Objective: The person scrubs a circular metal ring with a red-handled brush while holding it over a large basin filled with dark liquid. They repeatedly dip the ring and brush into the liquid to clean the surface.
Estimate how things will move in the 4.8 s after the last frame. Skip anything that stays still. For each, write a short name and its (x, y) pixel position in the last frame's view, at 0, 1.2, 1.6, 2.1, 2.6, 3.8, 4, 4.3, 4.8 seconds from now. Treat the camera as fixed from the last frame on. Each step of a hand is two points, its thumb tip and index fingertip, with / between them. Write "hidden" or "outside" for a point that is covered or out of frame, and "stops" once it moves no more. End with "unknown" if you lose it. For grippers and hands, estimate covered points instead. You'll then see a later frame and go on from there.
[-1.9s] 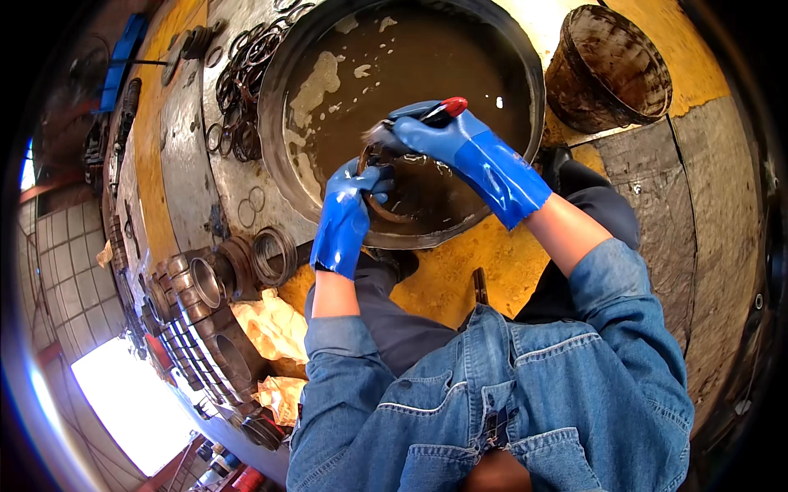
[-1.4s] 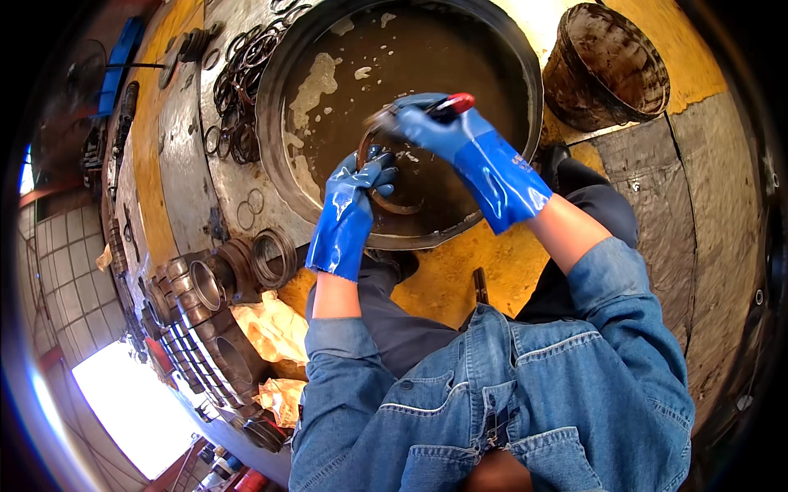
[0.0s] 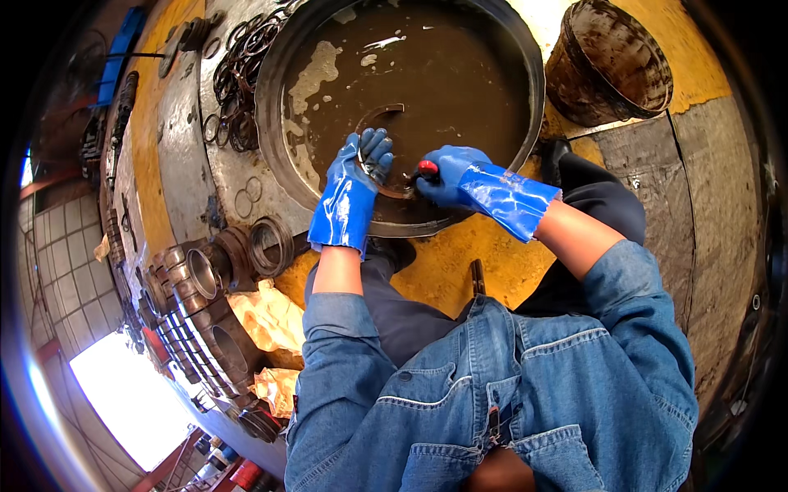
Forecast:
red-handled brush: (420, 176) (432, 118) (430, 81) (444, 128) (423, 132) (420, 114) (431, 112) (422, 151) (432, 134)
circular metal ring: (389, 151) (385, 145) (387, 146) (364, 134) (383, 134) (382, 133) (380, 127) (377, 126) (360, 110)
left hand: (351, 136)/(366, 131) (330, 128)/(352, 121) (331, 129)/(356, 125) (315, 129)/(340, 123) (346, 124)/(369, 123) (347, 124)/(369, 124) (349, 122)/(369, 120) (347, 123)/(363, 120) (292, 135)/(314, 113)
right hand: (427, 182)/(426, 176) (431, 126)/(428, 115) (447, 76)/(447, 98) (431, 124)/(433, 138) (423, 136)/(418, 124) (420, 116)/(403, 102) (425, 121)/(425, 117) (421, 156)/(406, 152) (412, 122)/(418, 138)

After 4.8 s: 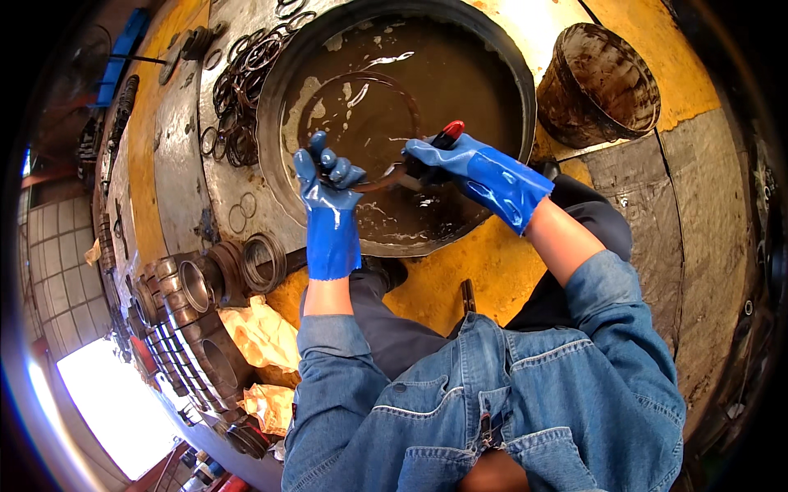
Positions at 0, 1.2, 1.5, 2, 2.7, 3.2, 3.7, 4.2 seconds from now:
red-handled brush: (427, 157) (405, 145) (415, 142) (400, 178) (417, 137) (401, 159) (411, 142) (412, 154)
circular metal ring: (359, 132) (367, 156) (370, 151) (370, 150) (373, 150) (370, 138) (360, 143) (333, 147)
left hand: (294, 153)/(315, 133) (336, 140)/(344, 140) (341, 142)/(350, 140) (327, 141)/(345, 141) (338, 140)/(355, 141) (330, 141)/(350, 137) (314, 143)/(335, 138) (277, 162)/(296, 149)
right hand: (410, 145)/(414, 161) (405, 151)/(388, 139) (410, 153)/(409, 149) (399, 178)/(392, 174) (416, 144)/(407, 132) (399, 169)/(388, 160) (409, 147)/(405, 137) (408, 156)/(398, 152)

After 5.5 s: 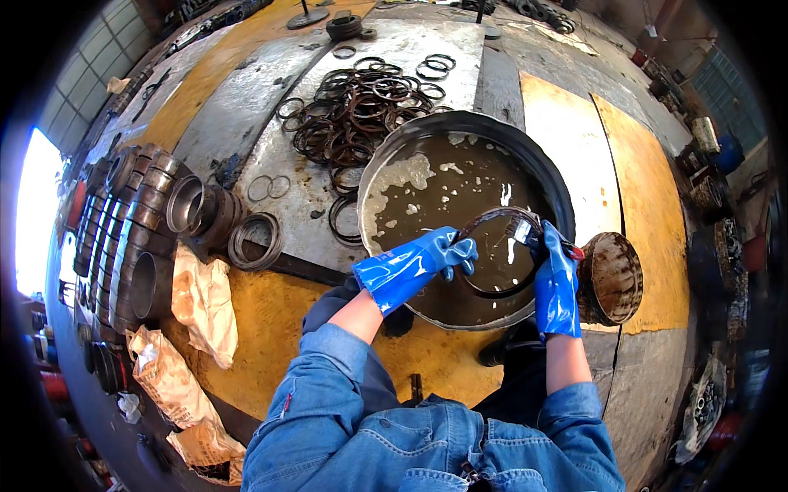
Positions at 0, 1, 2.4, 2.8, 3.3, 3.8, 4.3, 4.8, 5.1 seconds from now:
red-handled brush: (542, 240) (565, 232) (554, 233) (549, 231) (524, 238) (505, 246) (470, 244) (493, 249) (473, 234)
circular metal ring: (500, 252) (414, 66) hidden hidden hidden hidden hidden hidden hidden
circular metal ring: hidden hidden hidden hidden (420, 253) (428, 224) (427, 264) (444, 239) (437, 253)
left hand: (473, 241)/(470, 257) (396, 145)/(403, 142) (424, 251)/(428, 243) (425, 238)/(422, 235) (413, 230)/(413, 223) (420, 209)/(411, 209) (424, 243)/(421, 233) (433, 231)/(428, 227) (434, 245)/(433, 232)
right hand: (547, 229)/(544, 222) (576, 227)/(565, 218) (561, 228)/(553, 222) (554, 222)/(543, 223) (524, 229)/(513, 237) (502, 239)/(495, 250) (464, 241)/(457, 233) (491, 241)/(485, 247) (466, 232)/(463, 238)

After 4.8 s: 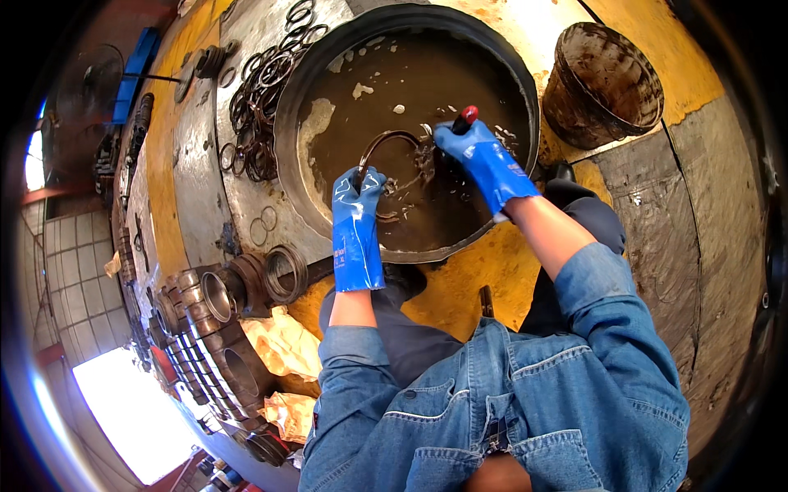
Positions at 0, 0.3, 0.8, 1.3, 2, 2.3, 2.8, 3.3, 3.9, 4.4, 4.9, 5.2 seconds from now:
red-handled brush: (448, 135) (394, 152) (461, 124) (404, 132) (433, 228) (446, 197) (454, 112) (438, 163) (404, 166) (439, 132) (433, 186) (421, 157)
circular metal ring: (393, 165) (397, 183) (403, 170) (399, 173) (402, 178) (394, 179) (388, 170) (361, 166) (399, 185) (393, 170) (385, 169) (397, 173)
left hand: (374, 170)/(371, 166) (387, 179)/(379, 167) (392, 173)/(381, 165) (352, 159)/(377, 152) (374, 160)/(385, 157) (365, 164)/(374, 162) (334, 164)/(348, 161) (317, 169)/(327, 164) (355, 157)/(372, 162) (343, 158)/(364, 154) (354, 158)/(367, 154) (372, 157)/(381, 158)
right hand: (438, 131)/(441, 139) (381, 159)/(390, 162) (450, 116)/(455, 126) (386, 141)/(388, 139) (438, 229)/(420, 223) (451, 200)/(446, 195) (442, 109)/(441, 116) (429, 160)/(434, 165) (399, 162)/(390, 150) (431, 127)/(436, 136) (430, 181)/(438, 191) (411, 162)/(413, 158)

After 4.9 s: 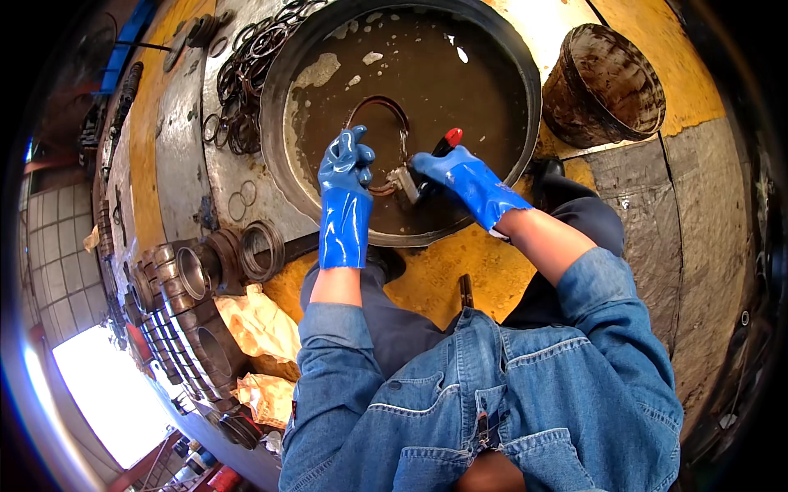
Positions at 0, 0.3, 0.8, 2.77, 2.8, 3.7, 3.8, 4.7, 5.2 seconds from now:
red-handled brush: (425, 167) (416, 135) (423, 149) (460, 114) (461, 117) (428, 141) (422, 155) (422, 106) (417, 163)
circular metal ring: (377, 145) (388, 150) (392, 145) (370, 141) (367, 137) (402, 144) (408, 153) (381, 151) (361, 146)
left hand: (346, 131)/(360, 129) (364, 132)/(373, 133) (361, 132)/(372, 132) (332, 144)/(335, 134) (328, 143)/(332, 132) (394, 151)/(373, 117) (403, 161)/(393, 130) (347, 142)/(354, 130) (329, 138)/(336, 129)
right hand: (423, 161)/(430, 173) (406, 140)/(408, 136) (415, 149)/(421, 155) (460, 116)/(451, 100) (460, 117)/(451, 102) (436, 142)/(433, 137) (433, 148)/(427, 143) (418, 108)/(417, 111) (415, 151)/(424, 161)

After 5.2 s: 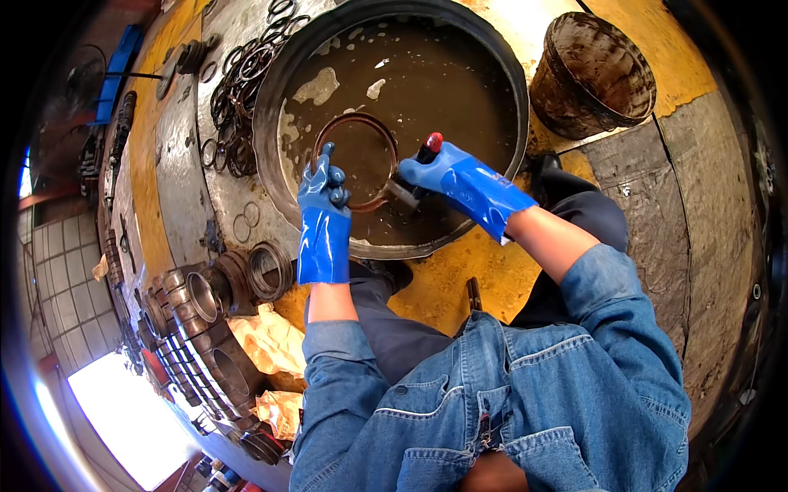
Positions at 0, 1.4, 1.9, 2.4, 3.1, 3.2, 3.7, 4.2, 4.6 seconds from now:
red-handled brush: (412, 173) (423, 155) (404, 153) (415, 174) (424, 157) (414, 174) (417, 145) (394, 140) (380, 154)
circular metal ring: (356, 161) (372, 161) (382, 166) (390, 159) (395, 159) (387, 160) (377, 182) stops
left hand: (323, 157)/(330, 146) (322, 152)/(351, 143) (343, 148)/(366, 146) (351, 146)/(372, 144) (352, 148)/(374, 145) (347, 149)/(370, 145) (323, 162)/(356, 161) (319, 158)/(357, 154) (318, 158)/(354, 153)
right hand: (409, 162)/(419, 170) (419, 154)/(432, 164) (404, 147)/(389, 134) (409, 168)/(413, 175) (414, 163)/(420, 169) (409, 171)/(412, 179) (411, 156)/(415, 154) (387, 138)/(387, 132) (373, 154)/(369, 145)

